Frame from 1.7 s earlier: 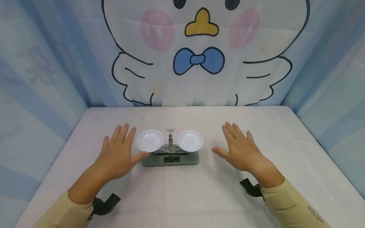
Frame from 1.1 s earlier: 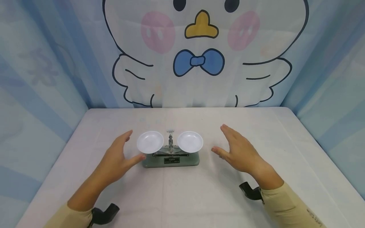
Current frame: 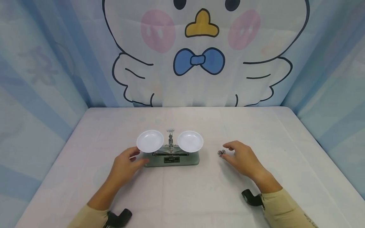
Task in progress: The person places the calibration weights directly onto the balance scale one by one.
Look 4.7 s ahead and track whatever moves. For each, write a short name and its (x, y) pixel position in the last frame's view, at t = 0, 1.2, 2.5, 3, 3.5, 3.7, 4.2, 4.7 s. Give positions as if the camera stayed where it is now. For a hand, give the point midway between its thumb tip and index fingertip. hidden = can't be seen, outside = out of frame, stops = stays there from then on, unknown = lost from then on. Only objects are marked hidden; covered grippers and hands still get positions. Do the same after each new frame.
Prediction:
small steel calibration weight: (223, 152) (223, 153) (223, 152) (217, 143) (204, 133) (198, 134) (189, 135) (184, 138)
right hand: (224, 150) (223, 155) (224, 154) (217, 142) (205, 134) (198, 134) (190, 135) (185, 137)

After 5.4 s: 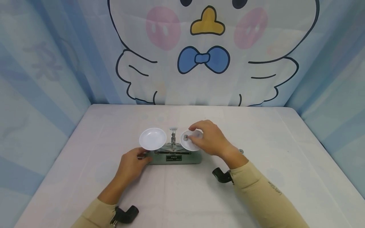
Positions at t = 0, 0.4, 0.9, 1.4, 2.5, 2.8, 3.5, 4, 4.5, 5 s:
small steel calibration weight: hidden hidden (225, 151) (225, 151) (225, 149) (225, 147) (213, 135) (200, 133) (192, 134) (190, 135)
right hand: (191, 133) (206, 130) (219, 139) (225, 146) (226, 148) (227, 146) (215, 136) (201, 132) (194, 134) (191, 135)

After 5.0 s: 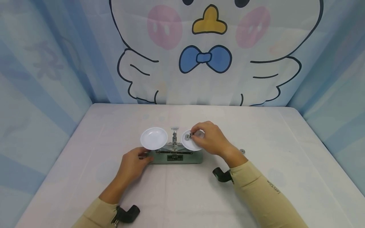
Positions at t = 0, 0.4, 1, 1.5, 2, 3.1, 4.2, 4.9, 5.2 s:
smaller steel calibration weight: (223, 152) (223, 152) (223, 152) (223, 152) (223, 152) (223, 149) (210, 134) (198, 132) (196, 133)
right hand: (193, 134) (194, 133) (213, 132) (225, 144) (225, 148) (224, 148) (211, 133) (199, 133) (197, 133)

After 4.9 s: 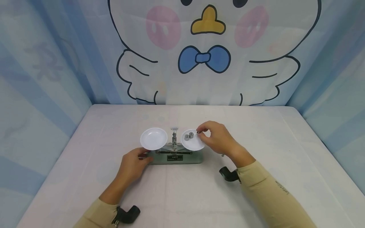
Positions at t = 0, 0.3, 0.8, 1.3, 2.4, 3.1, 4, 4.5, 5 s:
right hand: (199, 133) (197, 133) (196, 134) (196, 134) (210, 128) (221, 146) (223, 153) (223, 153) (222, 148)

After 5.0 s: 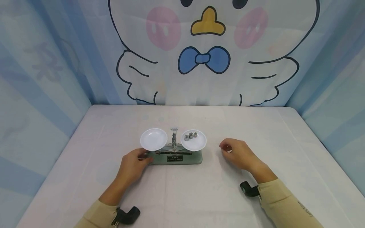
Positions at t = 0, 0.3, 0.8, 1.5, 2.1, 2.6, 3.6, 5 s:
tiny steel calibration weight: (221, 149) (221, 148) (217, 143) (201, 139) (192, 140) (190, 140) stops
right hand: (222, 149) (221, 148) (218, 143) (202, 139) (193, 141) (191, 141) (193, 141) (238, 146)

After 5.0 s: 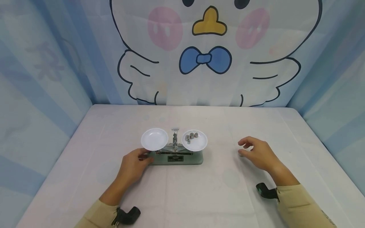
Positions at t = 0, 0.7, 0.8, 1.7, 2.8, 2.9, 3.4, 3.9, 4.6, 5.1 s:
large steel calibration weight: (241, 153) (241, 153) (241, 152) (242, 152) (232, 143) (229, 142) (213, 133) (191, 131) (163, 131) (154, 134)
right hand: (239, 146) (240, 151) (241, 151) (241, 152) (231, 142) (229, 141) (213, 134) (192, 131) (164, 132) (155, 134)

